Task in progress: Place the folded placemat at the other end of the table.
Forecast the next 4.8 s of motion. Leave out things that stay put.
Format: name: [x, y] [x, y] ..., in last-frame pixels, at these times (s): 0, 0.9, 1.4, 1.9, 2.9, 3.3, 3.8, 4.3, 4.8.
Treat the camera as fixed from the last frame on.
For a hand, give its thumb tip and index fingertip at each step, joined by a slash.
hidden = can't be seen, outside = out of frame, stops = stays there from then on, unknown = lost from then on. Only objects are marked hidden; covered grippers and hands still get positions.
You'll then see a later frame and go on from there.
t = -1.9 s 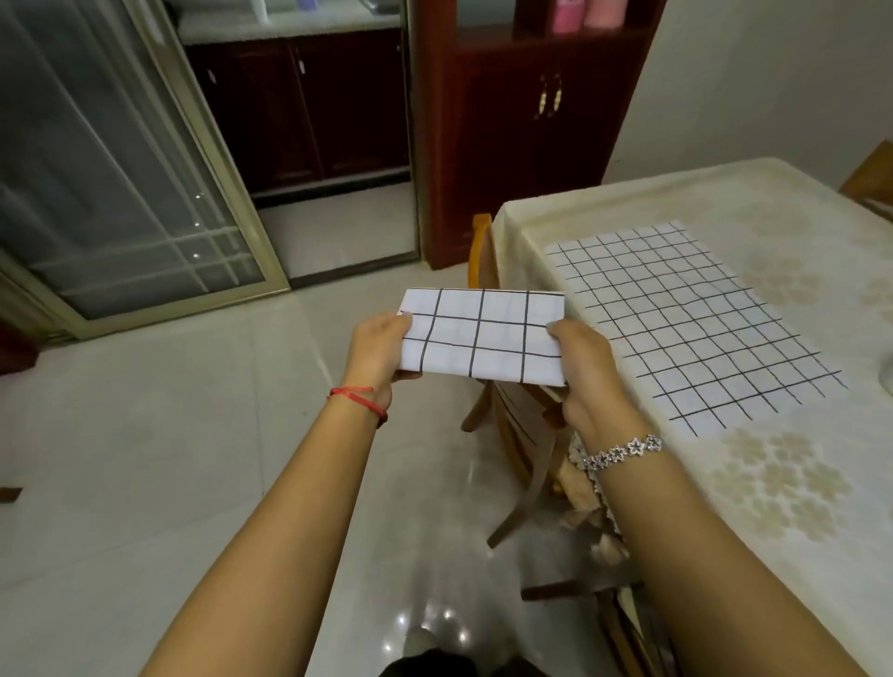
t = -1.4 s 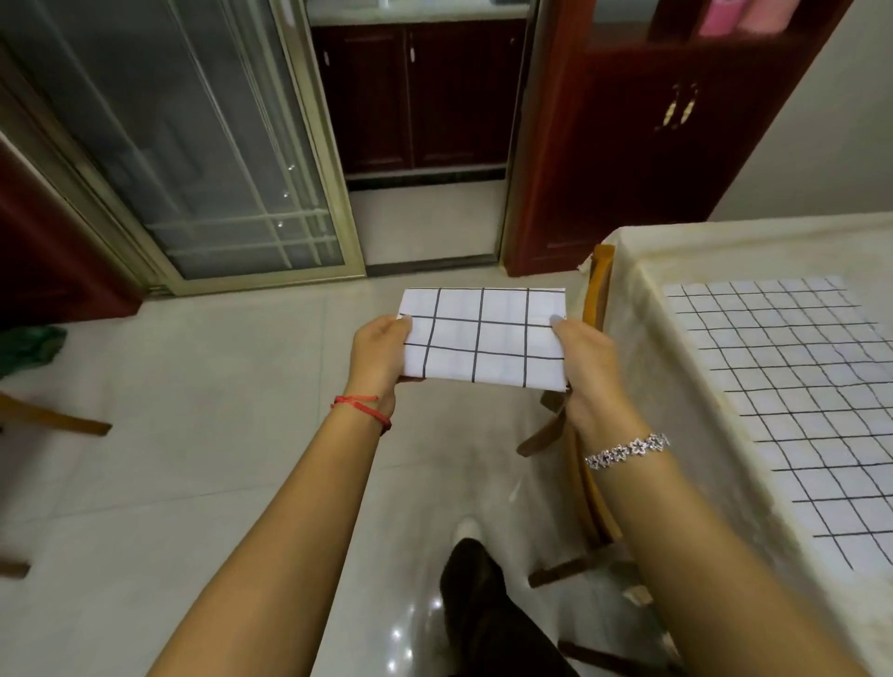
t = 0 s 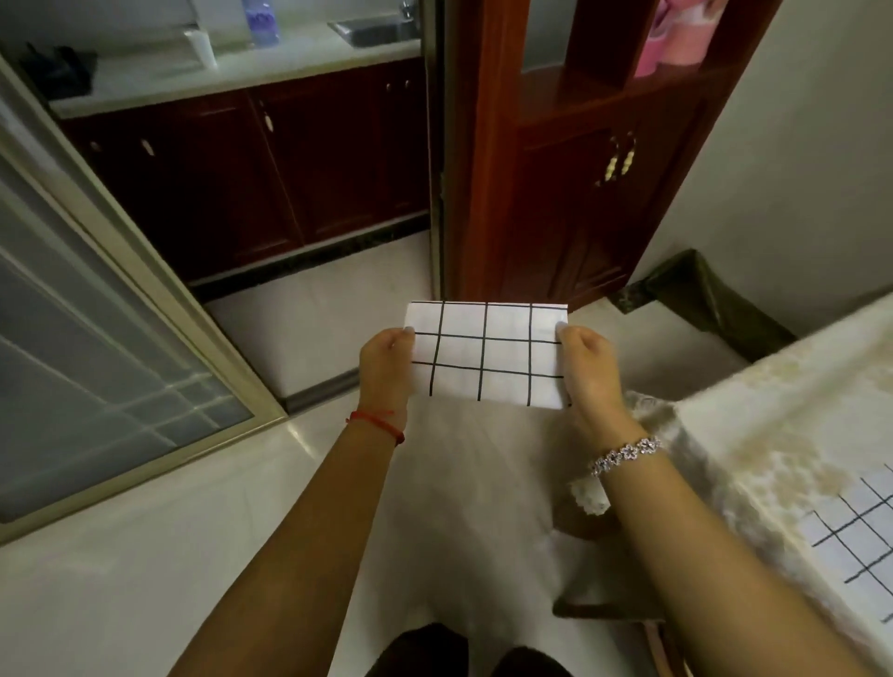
white black-grid placemat: [486, 353] [608, 206] [688, 179] [754, 141] outside outside outside outside outside
left hand: [406, 328]/[418, 340] [562, 182]/[565, 193] [646, 158]/[649, 163] [725, 118]/[724, 122] outside outside outside outside outside
right hand: [561, 326]/[556, 346] [673, 196]/[662, 205] [752, 177]/[738, 183] [815, 141]/[793, 151] outside outside outside outside outside

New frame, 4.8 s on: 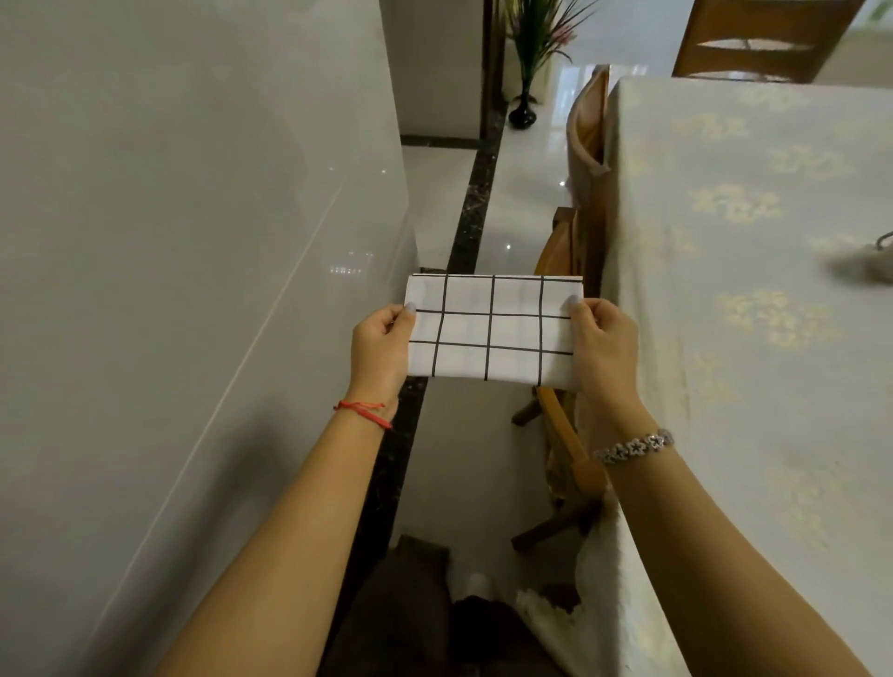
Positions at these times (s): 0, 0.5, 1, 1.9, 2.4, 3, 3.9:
white black-grid placemat: [491, 329] [533, 252] [555, 169] [639, 90] [677, 85] [714, 79] [747, 167]
left hand: [410, 303]/[423, 317] [464, 220]/[474, 228] [509, 127]/[515, 138] [612, 52]/[614, 56] [662, 43]/[661, 61] [718, 37]/[715, 47] [757, 123]/[754, 131]
right hand: [574, 297]/[556, 307] [612, 227]/[595, 239] [622, 160]/[602, 172] [696, 88]/[677, 97] [727, 87]/[707, 91] [753, 83]/[731, 87] [785, 177]/[773, 180]

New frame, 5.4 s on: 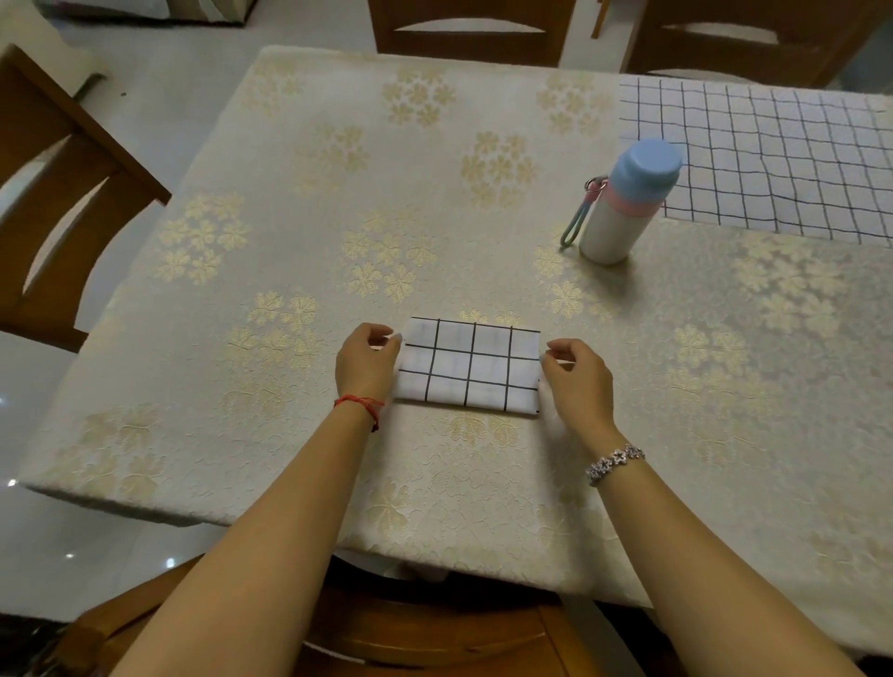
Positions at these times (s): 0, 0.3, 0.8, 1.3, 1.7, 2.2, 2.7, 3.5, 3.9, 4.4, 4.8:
left hand: [394, 332]/[390, 330] [333, 328]/[334, 325] [24, 452]/[19, 440] outside outside outside outside outside outside outside outside
right hand: [550, 349]/[551, 339] [525, 321]/[521, 305] [305, 330]/[278, 305] outside outside outside outside outside outside outside outside

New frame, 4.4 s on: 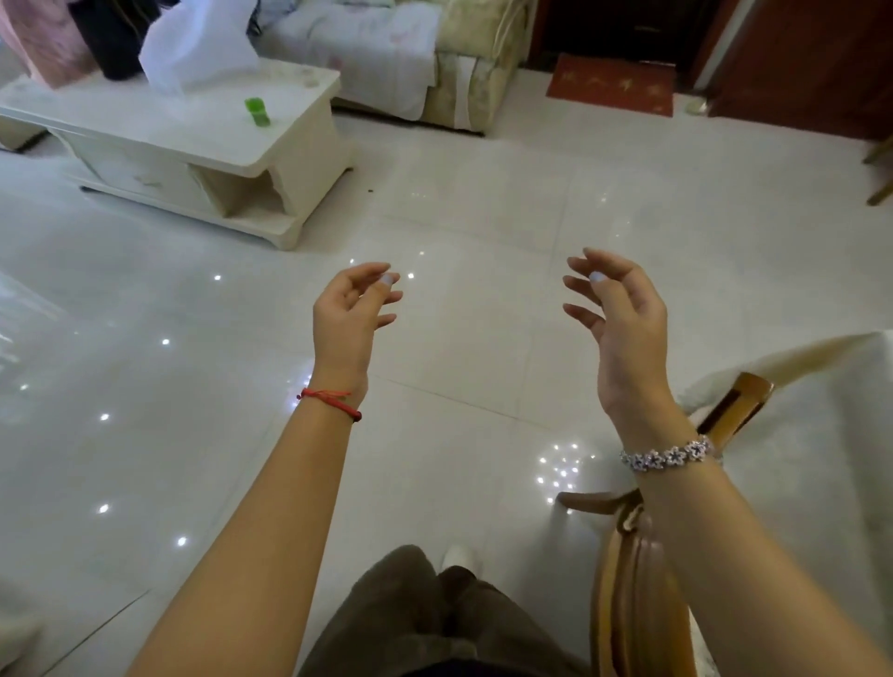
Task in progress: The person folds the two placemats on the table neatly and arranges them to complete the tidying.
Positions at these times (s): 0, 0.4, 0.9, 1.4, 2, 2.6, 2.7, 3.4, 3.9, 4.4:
left hand: [388, 277]/[390, 266] [481, 165]/[485, 157] [589, 87]/[595, 79] [747, 56]/[755, 51] outside outside outside outside outside outside
right hand: [595, 278]/[586, 254] [654, 181]/[649, 161] [734, 114]/[735, 94] outside outside outside outside outside outside outside

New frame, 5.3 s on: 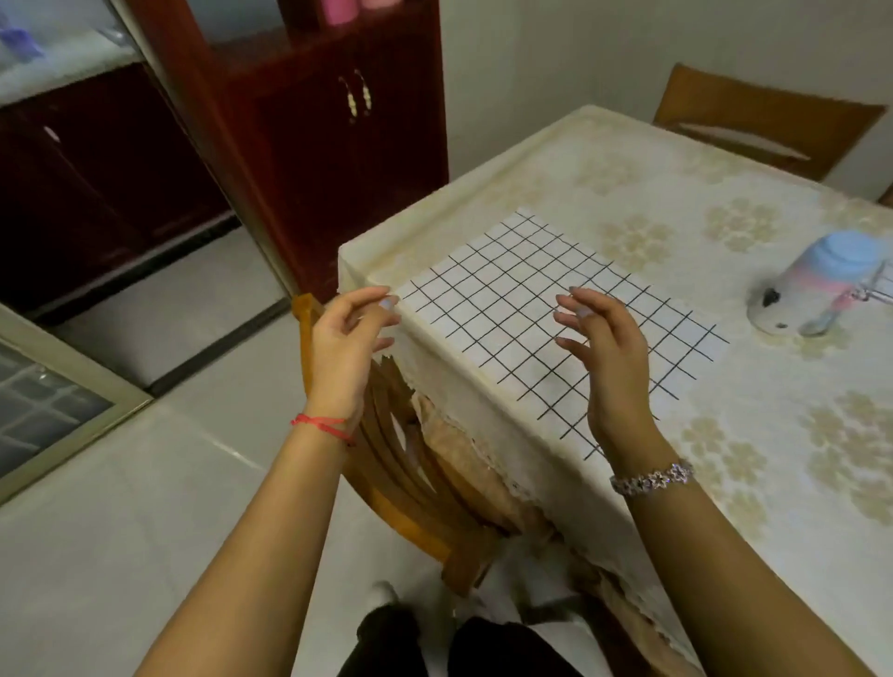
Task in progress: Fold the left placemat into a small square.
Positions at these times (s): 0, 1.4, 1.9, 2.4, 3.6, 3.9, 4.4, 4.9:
white black-grid placemat: [551, 324] [551, 324] [552, 315] [551, 322] [541, 330] [539, 335] [542, 318] [538, 309]
left hand: [387, 298]/[390, 285] [492, 259]/[500, 248] [505, 288]/[520, 264] [500, 287]/[509, 270] [498, 295]/[510, 286] [497, 297]/[503, 294] [514, 259]/[515, 264] [502, 231]/[522, 231]
right hand: [583, 307]/[569, 290] [621, 321]/[637, 309] [590, 357]/[614, 334] [599, 370]/[621, 354] [581, 352]/[601, 350] [590, 357]/[595, 359] [623, 354]/[622, 347] [665, 343]/[663, 343]

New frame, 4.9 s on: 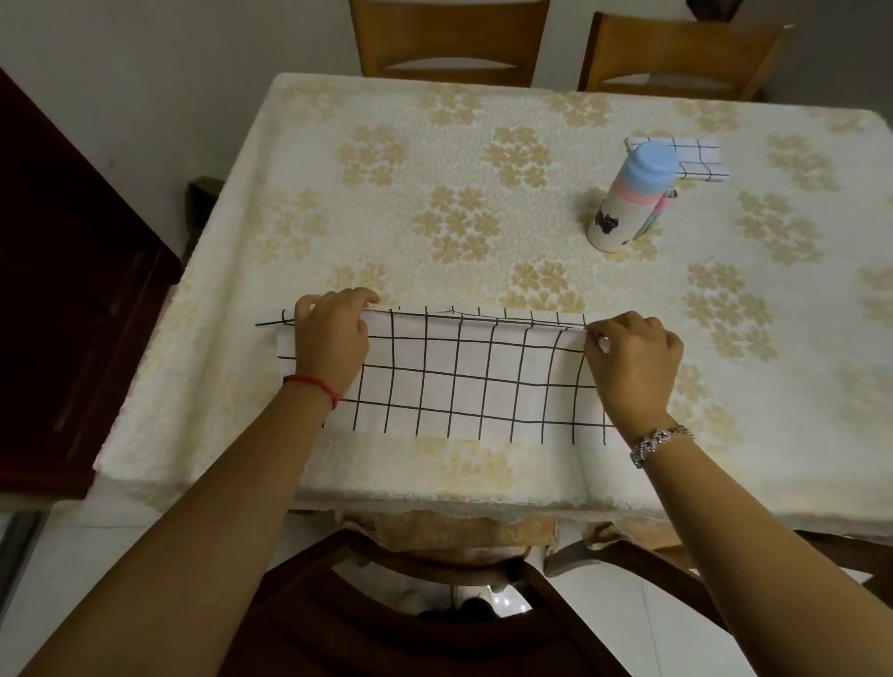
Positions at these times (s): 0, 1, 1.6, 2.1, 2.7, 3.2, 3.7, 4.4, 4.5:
white black-grid placemat: [453, 374] [481, 263] [465, 349] [466, 347] [473, 341] stops
left hand: [347, 312]/[369, 297] [315, 273]/[322, 258] [330, 403]/[345, 378] [395, 384]/[384, 353] [400, 369]/[394, 336] [410, 373]/[395, 335] [410, 375]/[393, 337] [320, 374]/[285, 363] [315, 372]/[288, 373]
right hand: [599, 335]/[595, 335] [612, 322]/[623, 296] [612, 404]/[598, 382] [543, 405]/[542, 373] [557, 394]/[567, 368] [457, 407]/[461, 365] [552, 402]/[562, 362] [562, 404]/[578, 362] [550, 399]/[564, 355]

